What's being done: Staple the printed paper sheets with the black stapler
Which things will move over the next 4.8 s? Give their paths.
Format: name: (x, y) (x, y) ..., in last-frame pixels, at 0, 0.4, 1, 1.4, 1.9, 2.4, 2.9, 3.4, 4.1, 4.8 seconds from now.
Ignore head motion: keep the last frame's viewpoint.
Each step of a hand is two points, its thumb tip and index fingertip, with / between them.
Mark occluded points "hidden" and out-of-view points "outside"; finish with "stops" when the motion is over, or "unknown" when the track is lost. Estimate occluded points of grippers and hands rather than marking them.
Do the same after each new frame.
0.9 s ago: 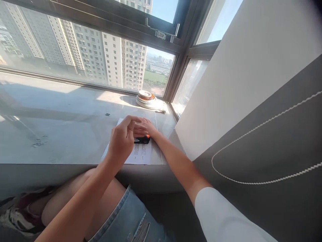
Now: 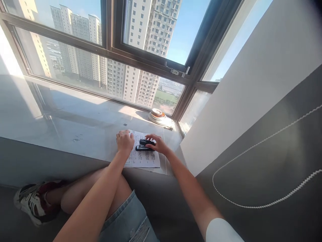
black stapler: (146, 145) (163, 135) (159, 138) (159, 139) (158, 140) (158, 139) (157, 140) (156, 141) (156, 143) (163, 141)
left hand: (132, 133)/(130, 133) (131, 140)/(132, 136) (126, 136)/(130, 134) (125, 136)/(130, 133) (127, 139)/(132, 135) (127, 138)/(132, 135) (127, 138)/(132, 135) (127, 138)/(133, 136) stops
right hand: (146, 143)/(145, 138) (164, 134)/(163, 130) (161, 137)/(159, 135) (161, 134)/(159, 137) (160, 134)/(160, 140) (156, 135)/(157, 139) (155, 138)/(155, 140) (155, 139)/(155, 140) (154, 141)/(153, 141) (166, 134)/(164, 138)

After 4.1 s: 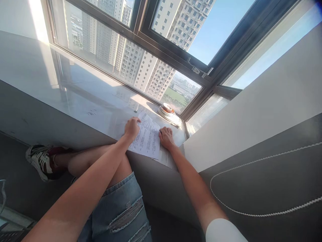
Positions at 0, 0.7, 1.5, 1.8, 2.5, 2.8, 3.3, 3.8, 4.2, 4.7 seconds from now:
black stapler: (160, 135) (167, 135) (170, 134) (170, 134) (157, 133) (156, 134) (156, 134) stops
left hand: (135, 124)/(140, 123) (135, 126)/(139, 123) (160, 141)/(161, 136) (159, 141)/(159, 135) unknown
right hand: (159, 132)/(158, 132) (171, 129)/(169, 133) (171, 129)/(170, 130) (172, 135)/(172, 132) (158, 135)/(159, 132) (156, 137)/(156, 134) (157, 137)/(156, 134) (158, 134)/(156, 133) (162, 133)/(158, 135) (154, 137)/(153, 132)

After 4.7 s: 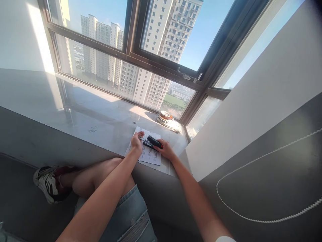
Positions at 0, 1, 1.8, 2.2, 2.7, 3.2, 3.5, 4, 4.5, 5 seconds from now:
black stapler: (153, 143) (159, 139) (158, 143) (158, 143) (158, 143) (158, 140) stops
small strip of staples: (134, 122) (134, 122) (134, 122) (134, 122) (134, 122) (135, 124) (135, 125) (135, 127) (145, 126) (148, 130)
left hand: (136, 133)/(142, 132) (146, 131)/(145, 128) (162, 140)/(159, 137) (135, 131)/(139, 136) (137, 124)/(138, 122) (136, 127)/(138, 125) (140, 126)/(141, 125) (138, 127)/(138, 127) (146, 125)/(144, 128) (148, 129)/(148, 133)
right hand: (154, 146)/(154, 142) (159, 142)/(160, 138) (164, 140)/(161, 139) (173, 137)/(174, 135) (173, 133)/(172, 134) (155, 138)/(153, 136) stops

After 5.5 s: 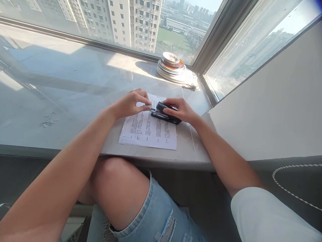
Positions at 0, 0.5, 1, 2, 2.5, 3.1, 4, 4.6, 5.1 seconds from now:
left hand: (152, 110)/(153, 108) (152, 112)/(154, 110) (152, 112)/(154, 111) (153, 107)/(155, 103) (156, 113)/(156, 110) (155, 114)/(155, 111) (150, 113)/(149, 109) (147, 114)/(148, 108) (145, 110)/(144, 108)

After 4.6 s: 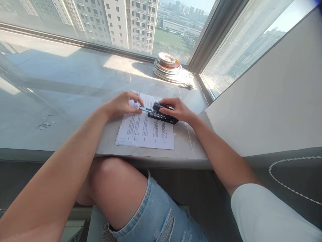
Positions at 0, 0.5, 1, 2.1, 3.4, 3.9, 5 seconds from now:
black stapler: (163, 114) (164, 113) (163, 113) (163, 114) (175, 105) (177, 105) (170, 111)
printed paper sheets: (146, 122) (146, 122) (146, 122) (146, 122) (146, 114) (144, 113) (143, 121)
left hand: (144, 113)/(144, 108) (141, 110)/(140, 108) (147, 113)/(146, 110) (155, 116)/(153, 112) (133, 93)/(133, 89) (126, 87)/(129, 83) (130, 93)/(132, 91)
right hand: (160, 110)/(156, 109) (160, 110)/(156, 109) (161, 110)/(155, 110) (160, 110)/(156, 111) (176, 99)/(171, 96) (175, 99)/(170, 98) (165, 106)/(167, 112)

